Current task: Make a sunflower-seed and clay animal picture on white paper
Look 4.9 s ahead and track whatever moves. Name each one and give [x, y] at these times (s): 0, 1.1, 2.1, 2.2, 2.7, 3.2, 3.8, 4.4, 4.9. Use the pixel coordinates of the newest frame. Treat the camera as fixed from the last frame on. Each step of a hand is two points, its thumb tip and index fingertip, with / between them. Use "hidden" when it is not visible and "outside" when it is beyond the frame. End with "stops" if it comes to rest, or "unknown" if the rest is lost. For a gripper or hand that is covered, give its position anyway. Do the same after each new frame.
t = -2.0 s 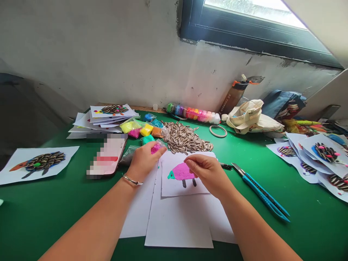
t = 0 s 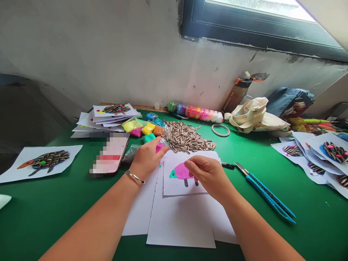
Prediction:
left hand: [166, 147]/[161, 138] [161, 141]/[162, 140] [166, 143]/[164, 153] [166, 143]/[164, 153] [164, 142]/[163, 153] [164, 143]/[161, 155] [165, 143]/[160, 156] stops
right hand: [186, 163]/[188, 173] [182, 168]/[182, 173] [184, 165]/[185, 175] [183, 167]/[185, 175] [182, 167]/[184, 177] [183, 168]/[177, 171] [184, 168]/[177, 173] [176, 169]/[172, 175] [171, 172]/[167, 177]

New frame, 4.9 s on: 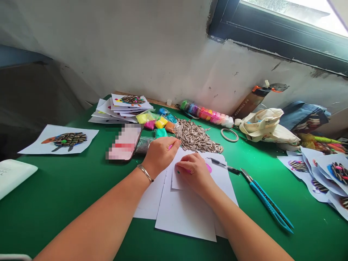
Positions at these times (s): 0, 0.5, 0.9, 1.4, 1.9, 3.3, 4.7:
left hand: [178, 140]/[175, 153] [178, 141]/[174, 153] [178, 141]/[174, 154] [180, 143]/[173, 155] [184, 159]/[181, 166] [181, 159]/[187, 164] [186, 161]/[186, 167]
right hand: [180, 167]/[175, 171] [189, 170]/[176, 167] [187, 173]/[177, 175] [187, 171]/[177, 172] [214, 159]/[204, 157] [199, 149]/[197, 154] [189, 163]/[189, 171]

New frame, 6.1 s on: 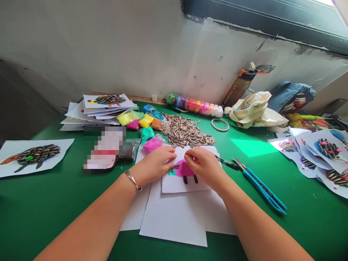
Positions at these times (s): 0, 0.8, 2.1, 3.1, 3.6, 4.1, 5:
right hand: [188, 156]/[188, 163] [185, 146]/[182, 151] [180, 167]/[178, 171] [184, 165]/[183, 172] [182, 163]/[182, 170] [182, 167]/[184, 174] [189, 159]/[186, 163]

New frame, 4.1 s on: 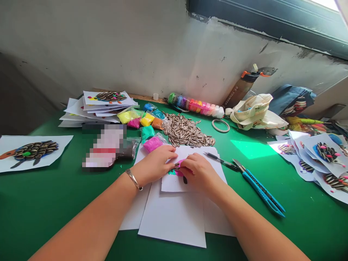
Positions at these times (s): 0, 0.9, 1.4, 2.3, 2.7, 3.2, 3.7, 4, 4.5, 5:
right hand: [182, 167]/[183, 174] [190, 159]/[186, 163] [197, 147]/[191, 149] [192, 143]/[191, 148] [197, 154]/[196, 157] [187, 171]/[182, 175] [185, 171]/[179, 175] [185, 170]/[178, 174] [185, 169]/[180, 172] [185, 168]/[185, 176]

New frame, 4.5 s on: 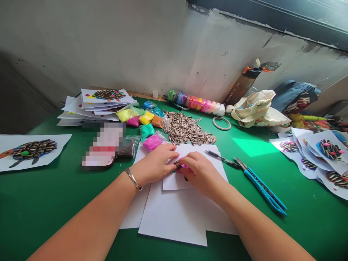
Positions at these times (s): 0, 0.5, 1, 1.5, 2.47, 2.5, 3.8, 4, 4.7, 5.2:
left hand: [178, 165]/[176, 167] [177, 166]/[175, 167] [179, 165]/[177, 167] [181, 159]/[175, 167] [179, 167]/[175, 167] [179, 167]/[175, 167] [178, 168]/[180, 164] [179, 168]/[181, 164] [181, 167]/[180, 165] [182, 172]/[180, 164]
right hand: [185, 167]/[181, 170] [185, 167]/[186, 174] [201, 150]/[196, 152] [201, 143]/[198, 147] [186, 170]/[180, 174] [186, 170]/[180, 174] [189, 169]/[189, 177] [189, 169]/[188, 177] [203, 156]/[198, 161] [197, 142]/[193, 146]

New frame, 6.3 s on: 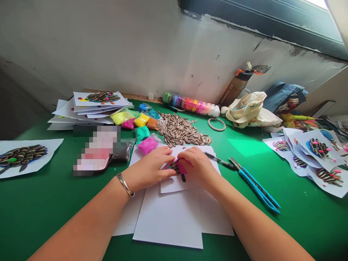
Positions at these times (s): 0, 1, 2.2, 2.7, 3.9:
left hand: [176, 173]/[177, 167] [176, 175]/[177, 168] [177, 176]/[176, 171] [177, 178]/[171, 177] [171, 179]/[175, 168]
right hand: [182, 159]/[179, 165] [180, 160]/[177, 165] [182, 160]/[181, 167] [180, 161]/[179, 168] [188, 141]/[188, 147]

